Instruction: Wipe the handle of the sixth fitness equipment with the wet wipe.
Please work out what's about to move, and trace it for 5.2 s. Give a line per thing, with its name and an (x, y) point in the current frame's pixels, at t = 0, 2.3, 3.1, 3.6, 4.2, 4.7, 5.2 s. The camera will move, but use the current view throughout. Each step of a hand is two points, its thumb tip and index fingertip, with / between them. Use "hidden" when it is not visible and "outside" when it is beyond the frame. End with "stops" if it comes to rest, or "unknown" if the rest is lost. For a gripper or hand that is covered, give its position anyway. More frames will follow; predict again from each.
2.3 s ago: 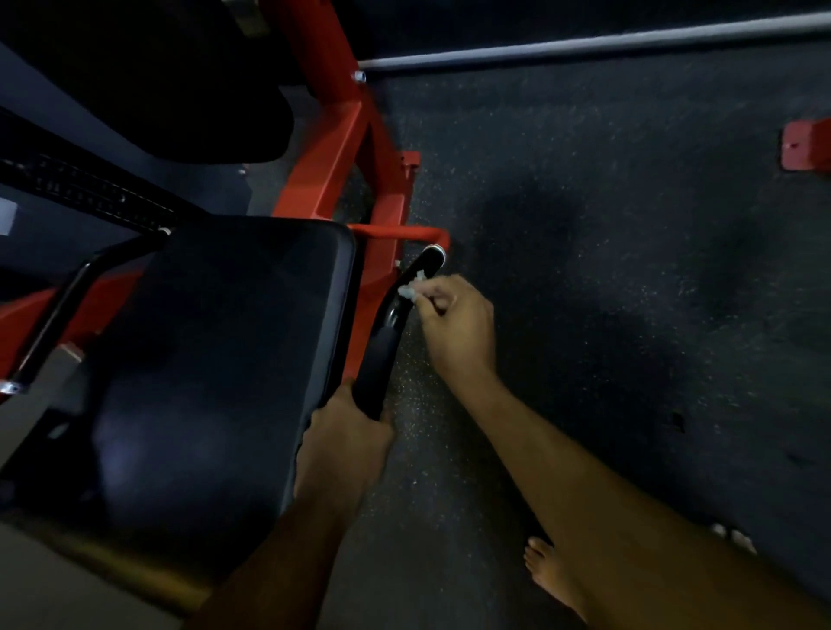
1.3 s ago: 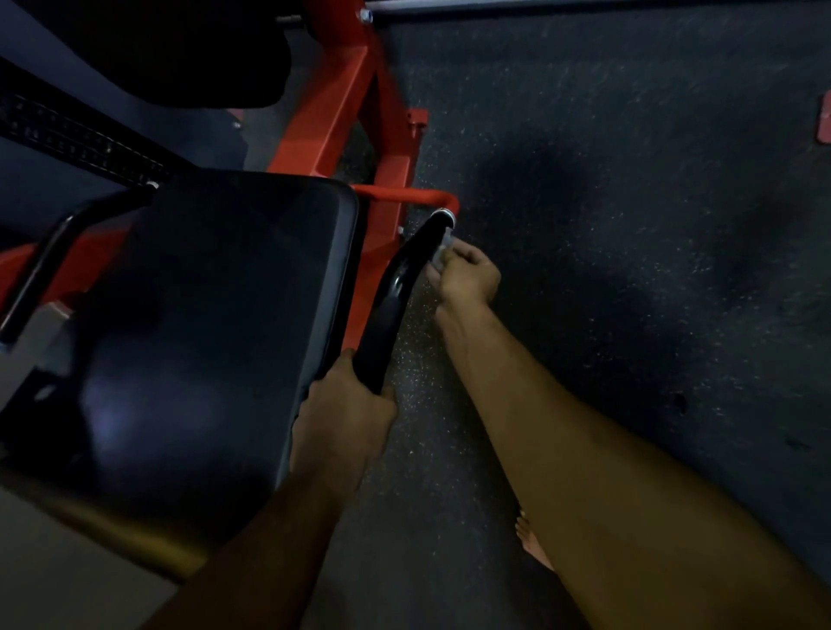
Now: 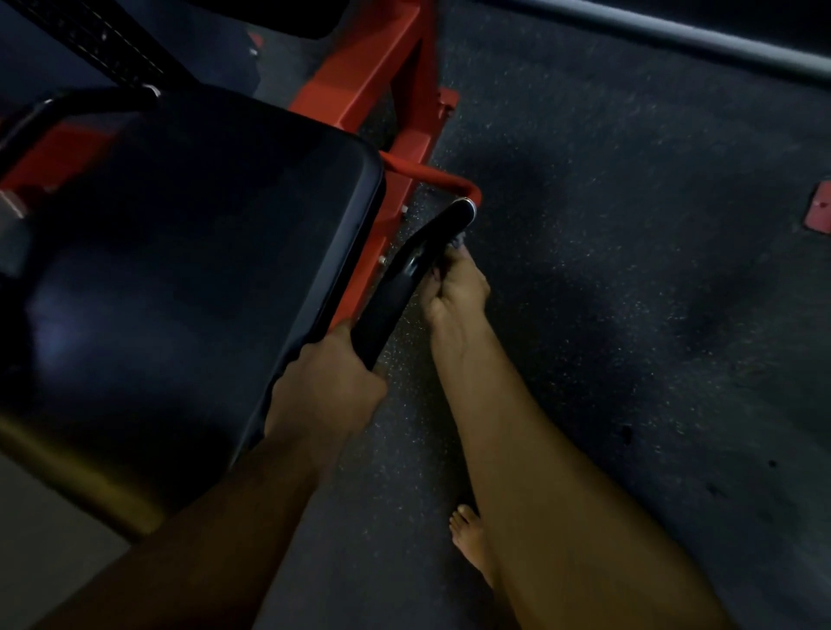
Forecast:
crumpled grey wet wipe: (456, 243) (339, 299) (432, 221) (467, 242) (456, 247) (447, 263) (461, 238)
left hand: (378, 362)/(358, 331) (378, 363)/(359, 353) (384, 362)/(356, 336) (384, 355)/(361, 329) stops
right hand: (438, 250)/(442, 237) (338, 293)/(372, 303) (450, 225)/(431, 214) (481, 247)/(477, 237) (453, 255)/(457, 241) (456, 262)/(457, 248) (460, 243)/(456, 232)

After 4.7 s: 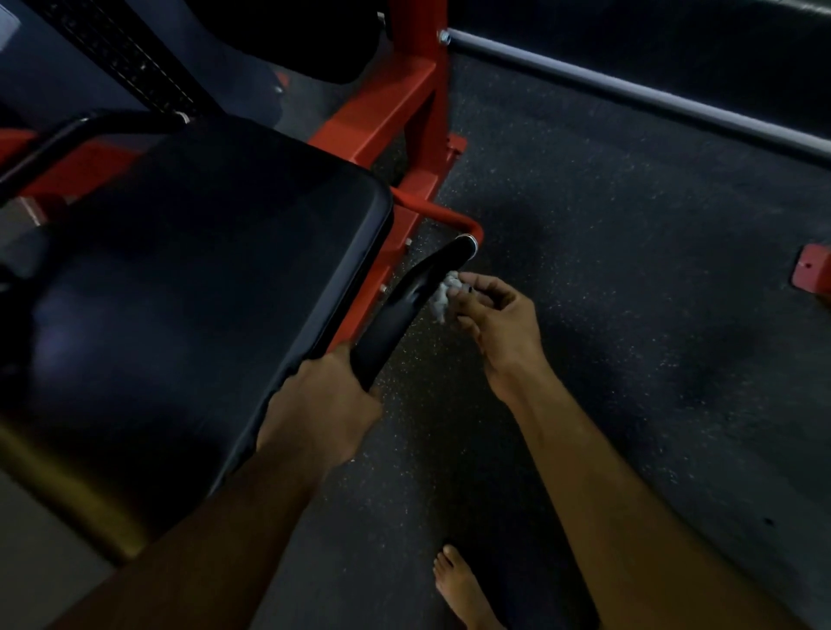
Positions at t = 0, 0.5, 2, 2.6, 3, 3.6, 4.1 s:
crumpled grey wet wipe: (447, 294) (461, 271) (450, 287) (457, 278) (429, 308) (377, 373) (389, 315)
left hand: (378, 381)/(359, 347) (375, 381)/(358, 349) (381, 383)/(361, 357) (368, 386)/(354, 351) (369, 388)/(353, 350) (278, 368)/(259, 321) (291, 378)/(283, 329)
right hand: (456, 293)/(457, 281) (460, 276)/(457, 266) (444, 296)/(441, 284) (450, 284)/(452, 272) (430, 309)/(429, 297) (370, 379)/(366, 362) (383, 316)/(379, 308)

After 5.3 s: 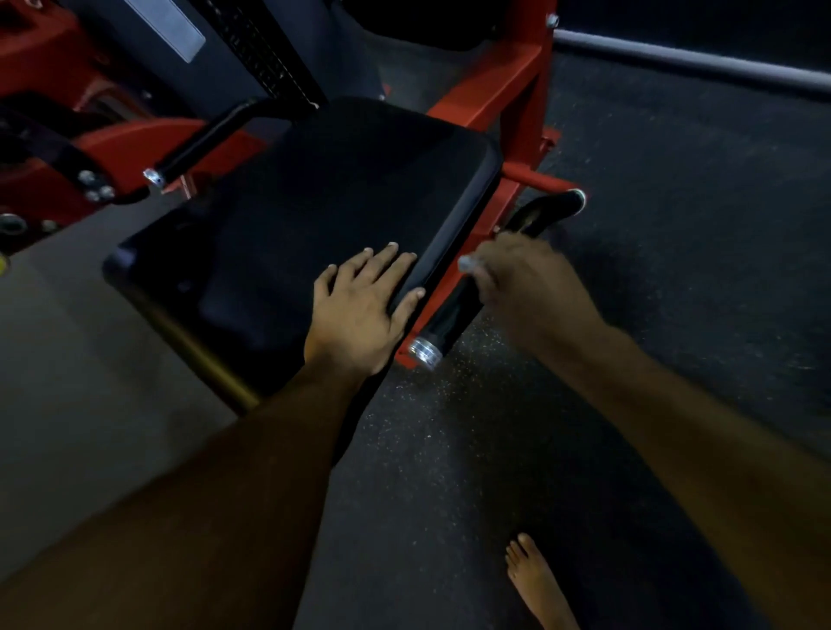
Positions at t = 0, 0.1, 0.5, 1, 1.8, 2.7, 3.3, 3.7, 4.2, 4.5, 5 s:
crumpled grey wet wipe: (467, 264) (439, 296) (471, 248) (461, 270) (445, 307) (479, 267) (500, 243) (449, 343) (531, 256) (539, 238) (537, 243)
right hand: (471, 255)/(471, 274) (438, 299)/(431, 292) (468, 243)/(479, 261) (542, 197)/(540, 213) (444, 311)/(431, 294) (485, 228)/(488, 235) (510, 253)/(503, 240) (441, 360)/(444, 331) (529, 255)/(541, 242) (541, 243)/(542, 236) (540, 253)/(537, 236)

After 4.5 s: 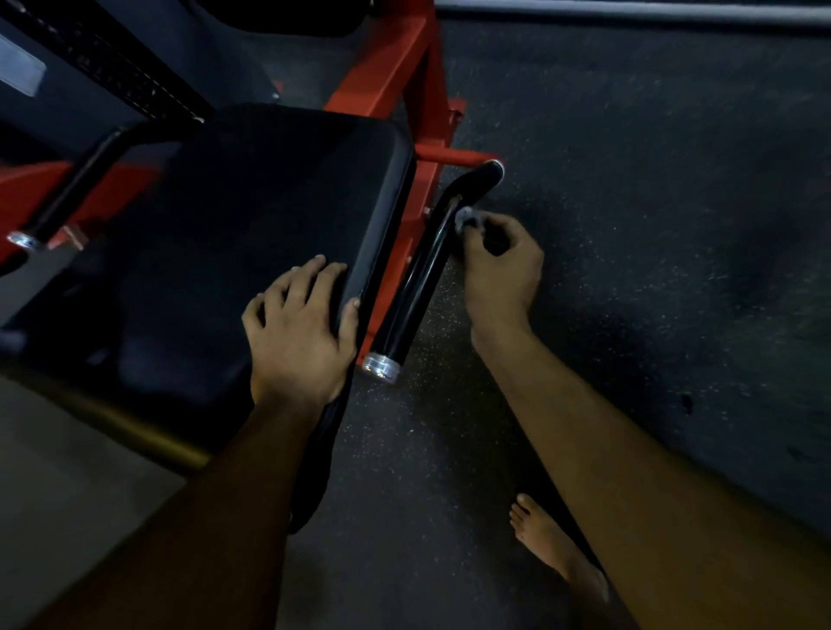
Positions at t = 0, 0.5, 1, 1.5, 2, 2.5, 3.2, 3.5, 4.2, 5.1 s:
crumpled grey wet wipe: (467, 220) (467, 226) (455, 266) (466, 227) (475, 215) (443, 287) (430, 324) (456, 295) hidden hidden
right hand: (470, 225)/(470, 217) (472, 235)/(465, 218) (453, 283)/(445, 268) (454, 229)/(428, 225) (461, 217)/(448, 213) (438, 303)/(428, 282) (423, 336)/(418, 306) (458, 313)/(454, 277) (383, 292)/(390, 283) unknown

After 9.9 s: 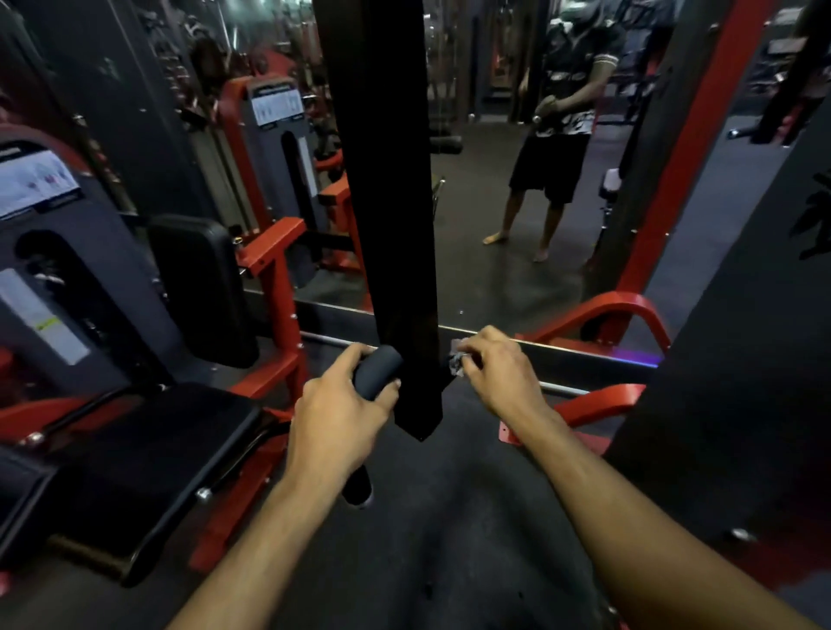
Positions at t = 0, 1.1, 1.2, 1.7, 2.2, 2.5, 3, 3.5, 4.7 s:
crumpled grey wet wipe: (458, 357) (439, 355) (453, 338) (447, 330) (439, 335) (426, 359) (438, 336) (438, 334) (422, 352)
left hand: (397, 380)/(380, 354) (380, 356)/(371, 346) (379, 352)/(372, 339) (377, 355)/(369, 345) (380, 356)/(367, 344) (377, 354)/(365, 338) (376, 350)/(362, 333) stops
right hand: (465, 358)/(457, 351) (444, 363)/(437, 351) (457, 349)/(449, 338) (450, 339)/(447, 333) (441, 339)/(438, 332) (432, 366)/(425, 356) (443, 347)/(434, 334) (443, 342)/(436, 333) (424, 367)/(419, 365)

